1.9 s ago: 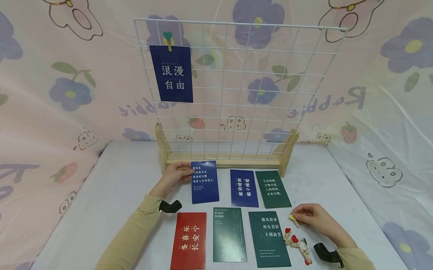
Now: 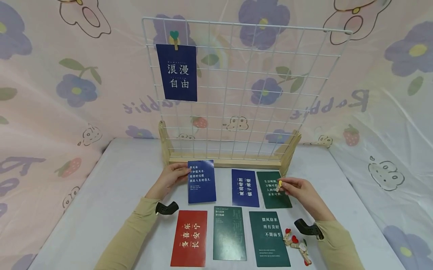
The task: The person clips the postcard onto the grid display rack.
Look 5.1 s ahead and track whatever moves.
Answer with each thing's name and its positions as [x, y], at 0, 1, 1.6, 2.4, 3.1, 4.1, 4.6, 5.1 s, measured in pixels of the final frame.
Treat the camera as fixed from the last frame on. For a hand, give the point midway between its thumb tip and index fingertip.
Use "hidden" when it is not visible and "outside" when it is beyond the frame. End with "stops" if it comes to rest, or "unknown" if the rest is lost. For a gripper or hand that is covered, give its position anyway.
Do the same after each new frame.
blue postcard with four lines of small white text: [202, 181] [207, 163] [213, 150] [217, 129] [218, 117] [218, 97] [217, 90] [216, 85]
wooden clip with yellow heart: [280, 184] [256, 166] [247, 144] [240, 120] [235, 107] [237, 78] [235, 70] [234, 57]
left hand: [190, 169] [194, 150] [200, 136] [203, 113] [204, 101] [203, 80] [204, 72] [202, 68]
right hand: [283, 183] [259, 164] [250, 142] [243, 116] [240, 102] [242, 73] [241, 63] [238, 50]

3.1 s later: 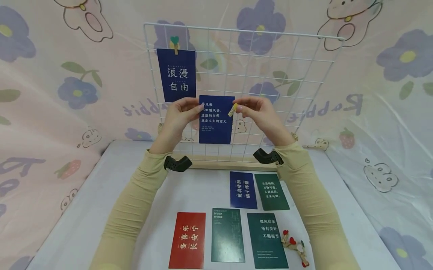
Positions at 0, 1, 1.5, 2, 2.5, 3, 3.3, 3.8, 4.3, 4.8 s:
blue postcard with four lines of small white text: [216, 119] [217, 99] [216, 93] [215, 89] [217, 84] [216, 81] stops
wooden clip with yellow heart: [233, 110] [235, 81] [233, 74] [232, 61] [232, 53] [231, 48] [230, 47] [226, 47] [221, 47] [220, 47]
left hand: [203, 104] [202, 84] [203, 75] [201, 71] [203, 66] [202, 62] stops
right hand: [238, 105] [240, 76] [239, 67] [236, 54] [236, 46] [235, 41] [235, 40] [231, 39] [226, 39] [223, 40]

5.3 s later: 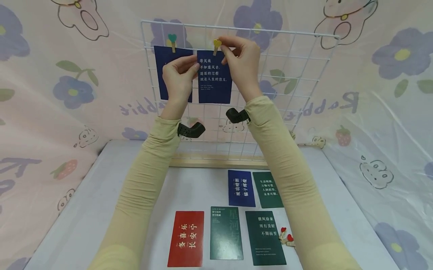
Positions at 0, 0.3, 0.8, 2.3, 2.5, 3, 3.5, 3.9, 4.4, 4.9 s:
left hand: [199, 58] [199, 59] [198, 60] [195, 93] [198, 100] [200, 125] [204, 155] [211, 165] [218, 171] [226, 176]
right hand: [221, 39] [225, 42] [238, 65] [241, 100] [243, 107] [255, 121] [272, 145] [278, 163] [286, 183] [293, 195]

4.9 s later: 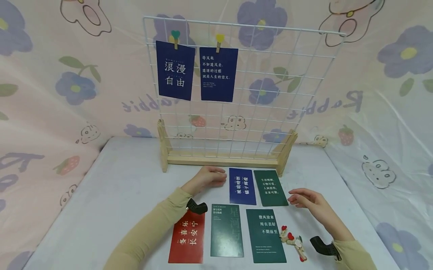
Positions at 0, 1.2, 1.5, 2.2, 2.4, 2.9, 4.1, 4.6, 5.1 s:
right hand: [295, 194] [291, 200] [291, 201] [291, 204] stops

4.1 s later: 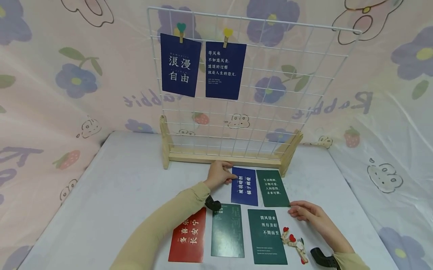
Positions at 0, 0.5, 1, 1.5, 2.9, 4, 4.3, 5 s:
blue postcard with two lines of large sideways text: [244, 186] [244, 186] [243, 186] [243, 186] [242, 185] [239, 179] stops
left hand: [237, 172] [237, 172] [236, 173] [235, 173] [234, 172] [230, 167] stops
right hand: [295, 206] [295, 206] [295, 206] [295, 206] [295, 215] [290, 228] stops

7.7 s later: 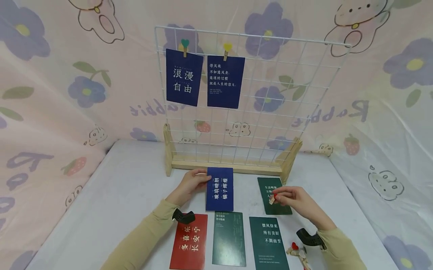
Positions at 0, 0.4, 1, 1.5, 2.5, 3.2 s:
blue postcard with two lines of large sideways text: [220, 189] [221, 183] [226, 176] [229, 169] [238, 155] [242, 136]
wooden clip with red heart: [274, 197] [269, 186] [267, 171] [264, 162] [263, 149] [264, 136]
left hand: [212, 175] [212, 170] [216, 163] [218, 156] [228, 142] [232, 123]
right hand: [277, 195] [271, 185] [270, 170] [267, 161] [266, 148] [267, 132]

